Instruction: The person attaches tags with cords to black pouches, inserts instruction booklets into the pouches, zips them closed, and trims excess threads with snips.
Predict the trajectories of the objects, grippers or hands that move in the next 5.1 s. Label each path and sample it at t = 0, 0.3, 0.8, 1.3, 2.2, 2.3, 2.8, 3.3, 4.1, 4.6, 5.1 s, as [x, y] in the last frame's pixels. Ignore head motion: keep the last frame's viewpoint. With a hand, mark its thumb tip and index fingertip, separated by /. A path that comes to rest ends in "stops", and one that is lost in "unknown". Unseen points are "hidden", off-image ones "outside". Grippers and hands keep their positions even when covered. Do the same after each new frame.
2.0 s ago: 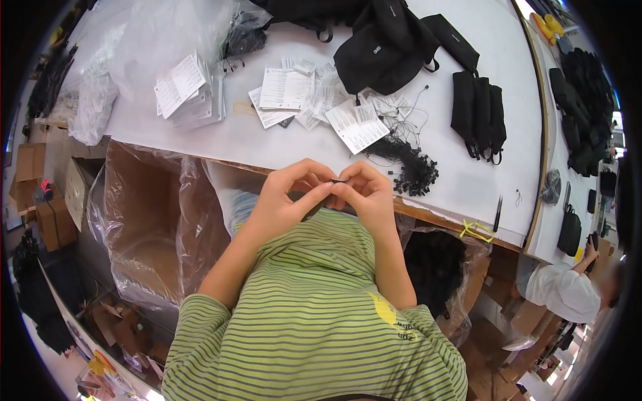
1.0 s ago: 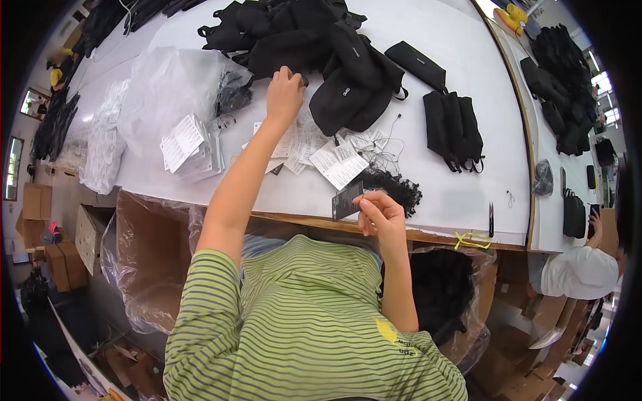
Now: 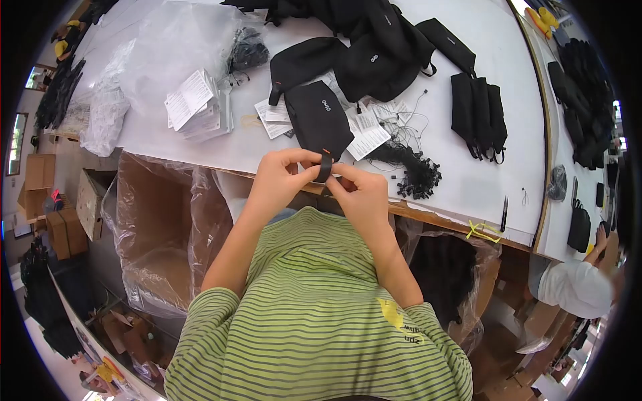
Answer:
black zip pouch: [318, 120] [324, 117] [316, 132] [316, 132] [316, 132] [316, 132] [316, 132] [316, 132] [324, 128] [335, 155] [336, 182]
black and white folded tag with cord: [333, 180] [342, 168] [344, 170] [343, 191] [343, 188] [342, 188] [342, 191] [338, 194] [318, 199] [326, 210] [336, 223]
left hand: [315, 170]/[321, 164] [291, 152]/[291, 150] [333, 183]/[329, 183] [335, 193]/[331, 195] [339, 193]/[337, 194] [337, 194]/[334, 193] [336, 195]/[333, 193] [338, 192]/[328, 189] [309, 156]/[315, 141] [303, 162]/[319, 151] [306, 189]/[323, 180]
right hand: [326, 177]/[328, 169] [338, 175]/[342, 168] [365, 170]/[364, 165] [354, 173]/[357, 165] [352, 181]/[359, 172] [353, 179]/[356, 170] [351, 180]/[356, 171] [344, 187]/[347, 180] [333, 156]/[346, 146] [371, 164]/[371, 160] [381, 190]/[379, 184]

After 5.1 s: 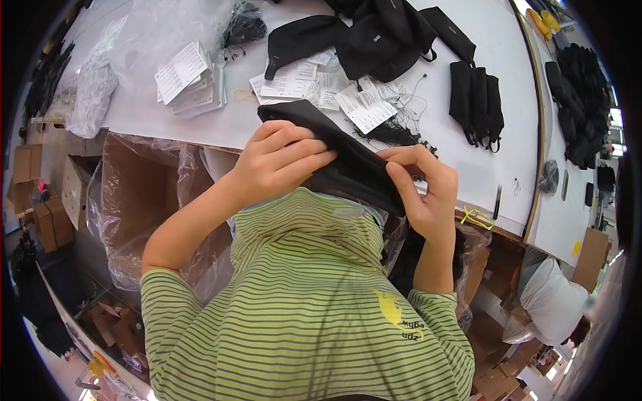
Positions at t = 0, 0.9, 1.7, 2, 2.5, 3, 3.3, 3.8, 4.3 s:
black zip pouch: [341, 155] [345, 159] [347, 151] [349, 150] [328, 130] [306, 150] [335, 165] [346, 187] [350, 200]
black and white folded tag with cord: [341, 198] [355, 198] [364, 203] [373, 202] [362, 182] [427, 168] [450, 148] [396, 135] [344, 191]
left hand: [308, 162]/[327, 153] [309, 167]/[331, 155] [340, 197]/[352, 144] [336, 179]/[346, 144] [309, 145]/[304, 131] [286, 152]/[284, 139] [311, 181]/[305, 167] [323, 204]/[321, 186] [338, 210]/[333, 194]
right hand: [390, 164]/[388, 158] [384, 156]/[382, 155] [396, 154]/[393, 154] [387, 154]/[384, 155] [356, 176]/[358, 155] [424, 170]/[418, 166] [457, 147]/[447, 144] [401, 133]/[400, 149] [350, 198]/[358, 200]

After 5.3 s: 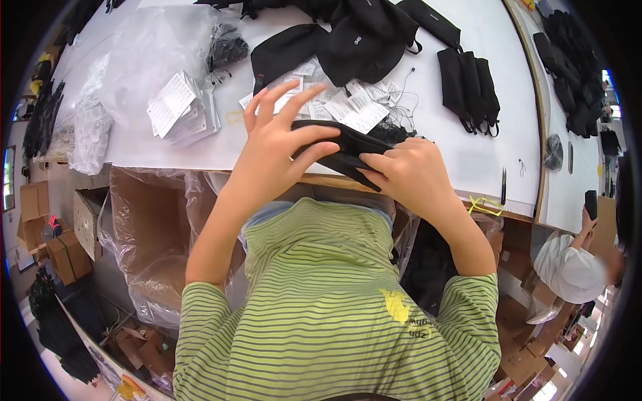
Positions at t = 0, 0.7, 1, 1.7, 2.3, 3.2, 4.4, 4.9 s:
black zip pouch: [343, 150] [320, 157] [334, 176] [315, 158] [293, 111] [510, 76] [453, 83] [453, 83]
left hand: [326, 145]/[325, 126] [317, 156]/[322, 139] [333, 172]/[336, 152] [303, 121]/[330, 135] [259, 109]/[282, 99] [268, 116]/[255, 99] [177, 108]/[147, 109] [165, 111]/[136, 105]
right hand: [367, 172]/[370, 161] [361, 151]/[368, 138] [364, 131]/[371, 121] [346, 170]/[346, 159] [350, 174]/[367, 144] [519, 109]/[518, 111] [442, 64]/[441, 67] [459, 57]/[462, 42]

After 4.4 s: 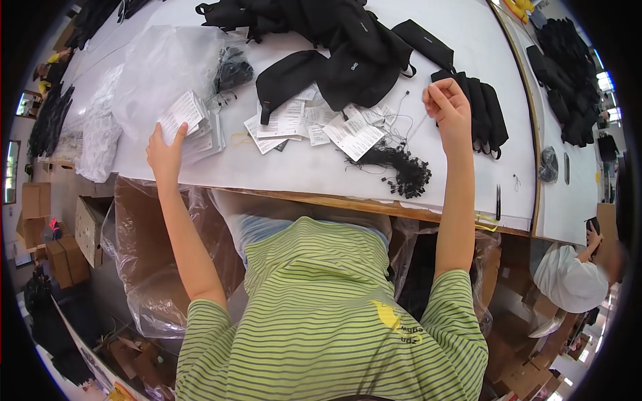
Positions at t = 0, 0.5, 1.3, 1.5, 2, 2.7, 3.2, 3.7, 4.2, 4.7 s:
black zip pouch: [288, 76] [288, 76] [288, 76] [288, 76] [288, 76] [288, 76] [288, 76] [288, 76] [288, 76] [286, 99]
black and white folded tag with cord: [353, 134] [353, 134] [323, 137] [308, 143] [327, 159] [313, 158] [308, 160] [304, 169] [305, 192] [308, 159]
left hand: [185, 125]/[156, 124] [174, 128]/[147, 120] [311, 127]/[305, 114] [290, 138]/[290, 119] [314, 155]/[329, 147] [315, 158]/[312, 154] [317, 164]/[313, 149] [313, 168]/[317, 156] [308, 170]/[308, 171] [289, 136]/[284, 130]
right hand: [430, 87]/[430, 90] [444, 79]/[449, 65] [481, 108]/[480, 91] [469, 101]/[471, 84] [345, 155]/[347, 132] [328, 163]/[329, 152] [329, 160]/[333, 154] [333, 160]/[339, 154] [318, 181]/[322, 180] [322, 160]/[323, 160]

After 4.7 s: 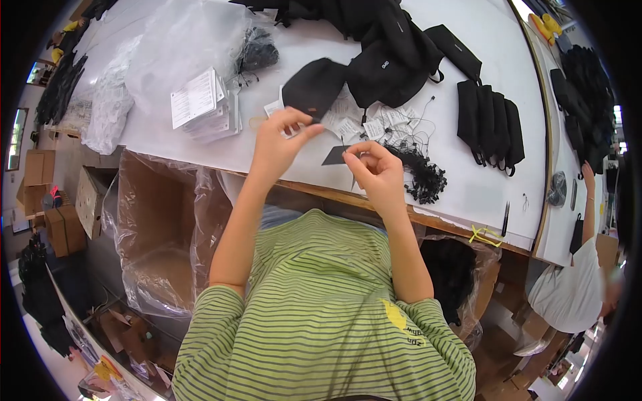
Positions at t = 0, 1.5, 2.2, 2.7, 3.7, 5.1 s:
black zip pouch: [315, 88] [318, 132] [321, 131] [319, 131] [314, 142] [314, 142]
black and white folded tag with cord: [337, 155] [338, 209] [347, 211] [346, 178] [344, 177] [343, 184]
left hand: [315, 127]/[309, 120] [333, 210]/[337, 199] [326, 183]/[325, 177] [317, 186]/[323, 171] [320, 189]/[321, 185] [339, 200]/[334, 197]
right hand: [346, 157]/[347, 156] [370, 157]/[370, 156] [337, 191]/[336, 189] [356, 179]/[358, 180] [370, 175]/[370, 171] [349, 196]/[349, 187]

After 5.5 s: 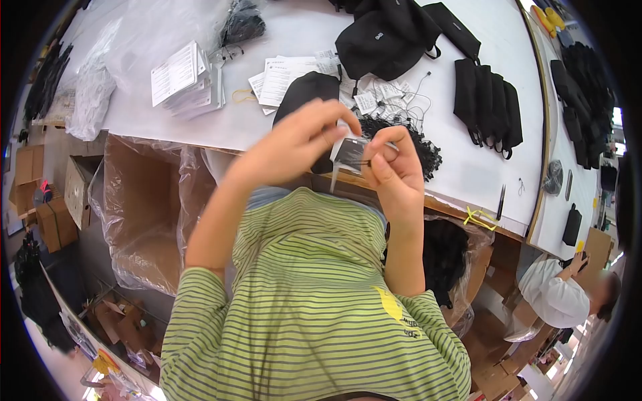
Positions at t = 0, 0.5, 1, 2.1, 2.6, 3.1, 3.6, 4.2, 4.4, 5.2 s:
black zip pouch: [306, 97] [326, 122] [316, 135] [321, 127] [317, 134] [321, 136] [324, 135] [326, 133] stops
black and white folded tag with cord: [350, 154] [399, 111] [381, 170] [375, 157] [371, 163] [367, 167] stops
left hand: [339, 136]/[349, 131] [310, 128]/[312, 116] [302, 144]/[303, 131] [310, 140]/[307, 129] [308, 154]/[305, 140] [312, 151]/[309, 138] [314, 143]/[312, 130] [312, 141]/[311, 130] [311, 138]/[308, 128] [309, 134]/[306, 125]
right hand: [375, 156]/[375, 144] [429, 166]/[431, 156] [426, 166]/[431, 168] [413, 170]/[411, 171] [394, 164]/[398, 147] [377, 168]/[382, 146] [376, 167]/[380, 149] [376, 176]/[398, 130] [363, 195]/[386, 134] [355, 200]/[381, 146]

